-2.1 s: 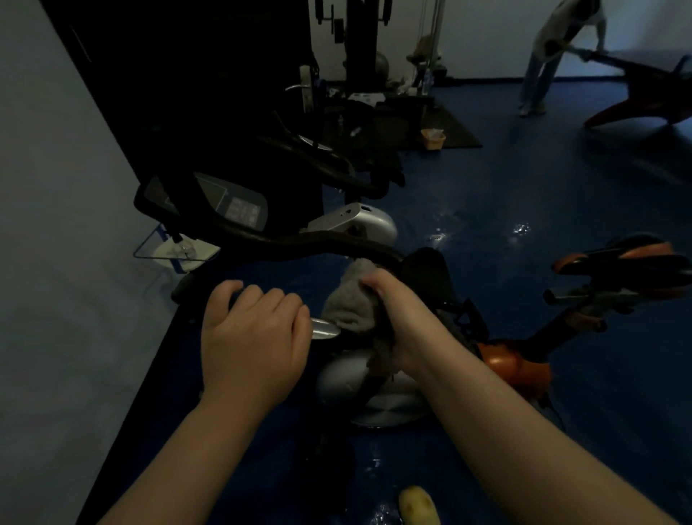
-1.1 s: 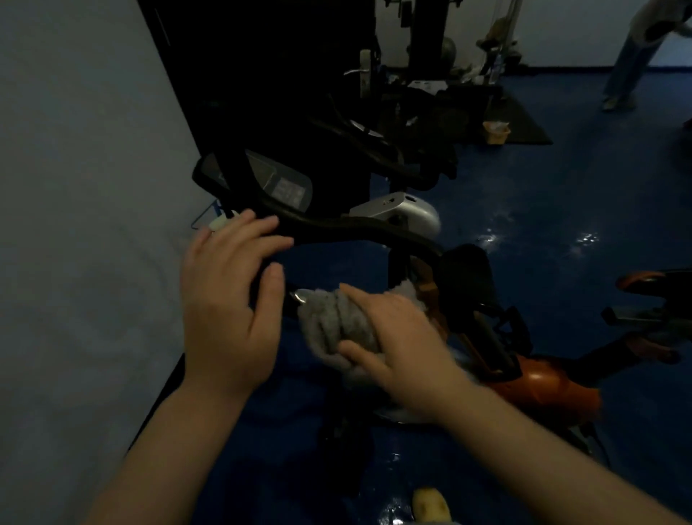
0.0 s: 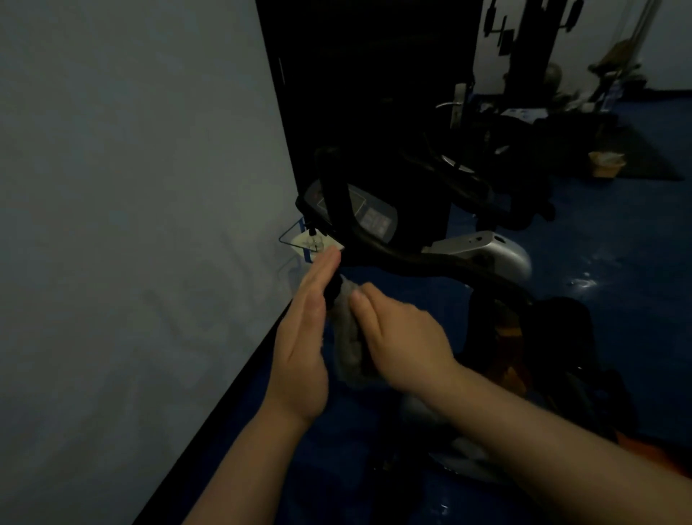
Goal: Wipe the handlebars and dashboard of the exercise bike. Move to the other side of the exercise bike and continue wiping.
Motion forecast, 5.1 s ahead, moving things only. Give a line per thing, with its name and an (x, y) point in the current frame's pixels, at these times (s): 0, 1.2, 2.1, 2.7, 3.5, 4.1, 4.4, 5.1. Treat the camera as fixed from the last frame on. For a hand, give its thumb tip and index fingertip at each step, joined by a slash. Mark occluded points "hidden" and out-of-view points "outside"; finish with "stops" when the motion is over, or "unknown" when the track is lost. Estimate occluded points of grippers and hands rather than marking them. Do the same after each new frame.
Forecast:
gray cleaning cloth: (346, 336) (425, 372) (434, 374) (390, 378) (332, 279) (519, 439) outside outside
left hand: (324, 290)/(340, 252) (411, 322)/(406, 336) (404, 317)/(405, 336) (345, 311)/(360, 271) (332, 308)/(326, 258) (512, 458)/(507, 382) outside outside
right hand: (353, 297)/(353, 307) (471, 323)/(475, 338) (468, 325)/(473, 328) (396, 331)/(399, 332) (343, 312)/(346, 271) (536, 464)/(535, 446) outside outside

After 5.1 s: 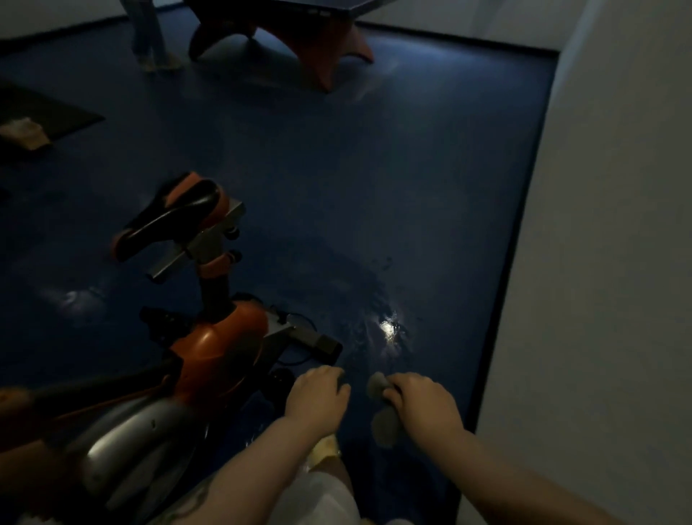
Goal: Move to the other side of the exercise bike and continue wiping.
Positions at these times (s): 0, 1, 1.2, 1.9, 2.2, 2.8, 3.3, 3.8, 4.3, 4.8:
gray cleaning cloth: (383, 411) (372, 206) (365, 179) (289, 150) (260, 147) (188, 126) (131, 143) (63, 167) outside outside
left hand: (348, 382)/(343, 369) (344, 206)/(338, 210) (340, 186)/(334, 192) (276, 160)/(268, 166) (244, 154)/(240, 162) (184, 143)/(184, 150) (135, 164)/(137, 173) (72, 185)/(76, 196) outside outside
right hand: (385, 385)/(389, 388) (371, 194)/(374, 201) (361, 168)/(364, 174) (284, 142)/(286, 147) (256, 140)/(257, 145) (181, 123)/(182, 127) (117, 141)/(120, 146) (43, 168)/(51, 170) outside outside

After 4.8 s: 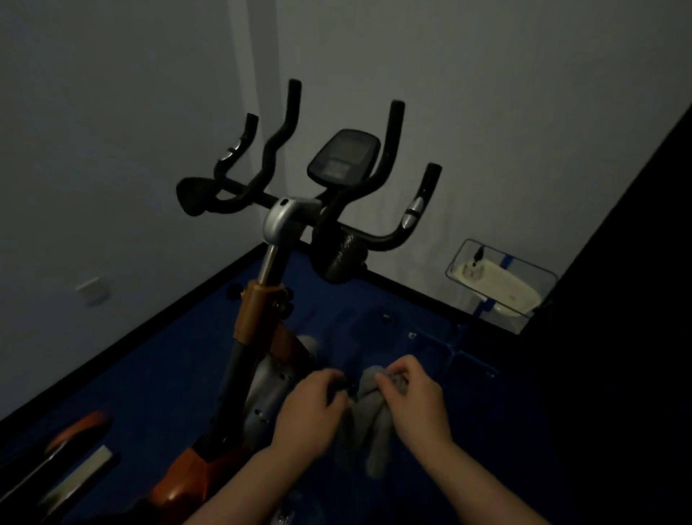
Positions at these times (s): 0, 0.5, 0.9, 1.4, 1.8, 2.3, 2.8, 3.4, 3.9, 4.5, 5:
gray cleaning cloth: (370, 418) (327, 223) (327, 244) (323, 251) (344, 238) (350, 239) (377, 234) (350, 231) (374, 243) (401, 203) (407, 194)
left hand: (345, 388)/(344, 368) (308, 252)/(311, 238) (301, 251)/(310, 244) (295, 232)/(312, 234) (320, 211)/(331, 214) (324, 215)/(334, 218) (326, 217)/(332, 220) (324, 218)/(329, 223) (332, 217)/(335, 221) (373, 213)/(372, 222) (375, 214)/(373, 222)
right hand: (377, 374)/(388, 380) (319, 227)/(325, 230) (333, 255)/(333, 249) (329, 249)/(326, 239) (342, 209)/(343, 213) (354, 231)/(359, 239) (382, 205)/(382, 215) (347, 230)/(344, 224) (380, 244)/(363, 233) (408, 195)/(406, 205) (409, 199)/(408, 204)

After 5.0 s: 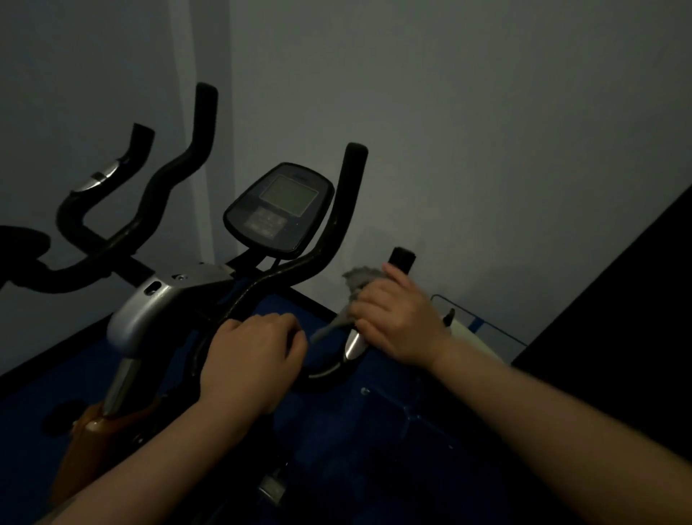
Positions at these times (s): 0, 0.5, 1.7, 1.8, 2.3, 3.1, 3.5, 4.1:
gray cleaning cloth: (357, 290) (371, 250) (346, 339) (341, 336) (289, 375) (267, 368) (350, 310) (303, 391)
left hand: (300, 327)/(297, 338) (297, 326)/(293, 341) (280, 322)/(284, 324) (268, 327)/(274, 324) (185, 352)/(192, 344) (184, 351)/(194, 347) (183, 351)/(193, 346) (197, 353)/(202, 348)
right hand: (358, 303)/(358, 303) (404, 224)/(392, 232) (340, 370)/(319, 340) (362, 358)/(338, 325) (284, 382)/(287, 367) (254, 356)/(245, 343) (355, 321)/(352, 315) (309, 366)/(314, 361)

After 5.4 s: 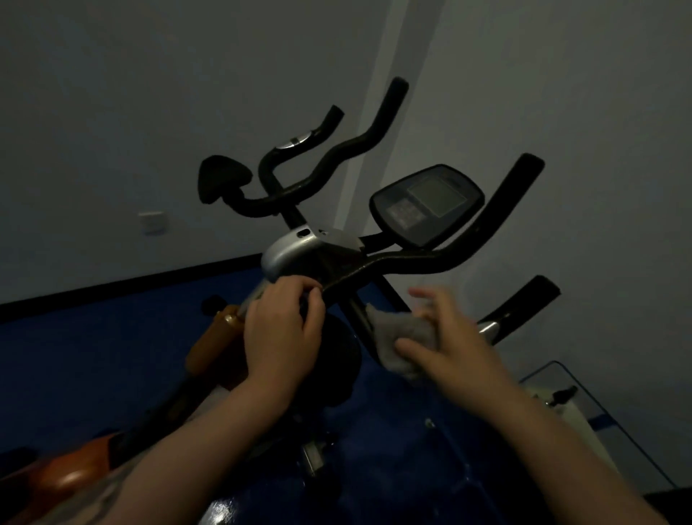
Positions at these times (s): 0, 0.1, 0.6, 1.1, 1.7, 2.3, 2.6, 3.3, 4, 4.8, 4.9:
gray cleaning cloth: (398, 337) (418, 308) (370, 265) (367, 270) (339, 276) (380, 266) (376, 268) (496, 186) (470, 248) (444, 253) (485, 225)
left hand: (313, 291)/(318, 293) (315, 291)/(320, 291) (319, 295)/(317, 286) (321, 298)/(308, 285) (287, 291)/(305, 299) (294, 289)/(299, 288) (343, 244)/(351, 236) (390, 237)/(399, 234) (397, 231)/(404, 243) (415, 218)/(418, 234) (436, 215)/(434, 233)
right hand: (394, 340)/(397, 297) (396, 296)/(406, 274) (365, 265)/(359, 254) (377, 299)/(342, 262) (337, 275)/(324, 269) (393, 275)/(383, 261) (387, 287)/(374, 265) (506, 187)/(503, 174) (478, 244)/(472, 225) (451, 244)/(440, 232) (506, 199)/(506, 184)

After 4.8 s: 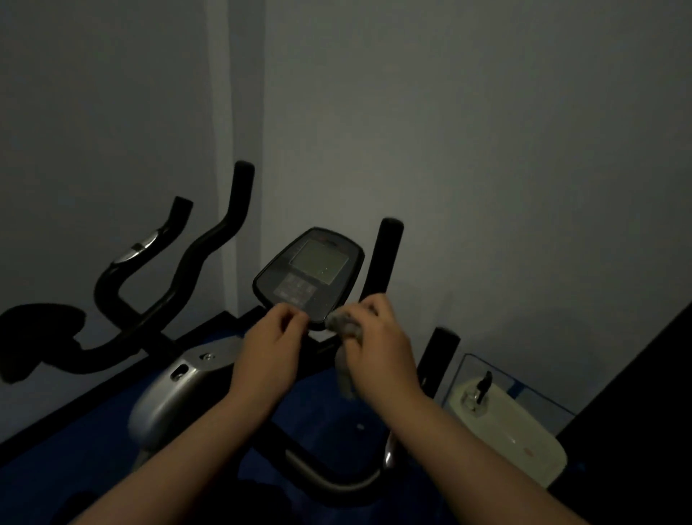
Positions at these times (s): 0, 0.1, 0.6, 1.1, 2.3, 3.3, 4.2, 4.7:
gray cleaning cloth: (346, 338) (373, 301) (400, 253) (386, 253) (314, 350) (244, 383) (227, 415) (219, 432)
left hand: (305, 311)/(313, 325) (324, 299)/(329, 317) (341, 306)/(331, 333) (330, 301)/(328, 328) (222, 367)/(238, 381) (179, 440)/(199, 442) (197, 463)/(202, 479) (190, 471)/(203, 472)
right hand: (349, 326)/(334, 317) (382, 271)/(377, 257) (416, 232)/(413, 228) (388, 233)/(390, 216) (303, 352)/(307, 336) (237, 392)/(222, 381) (214, 427)/(203, 426) (214, 434)/(205, 422)

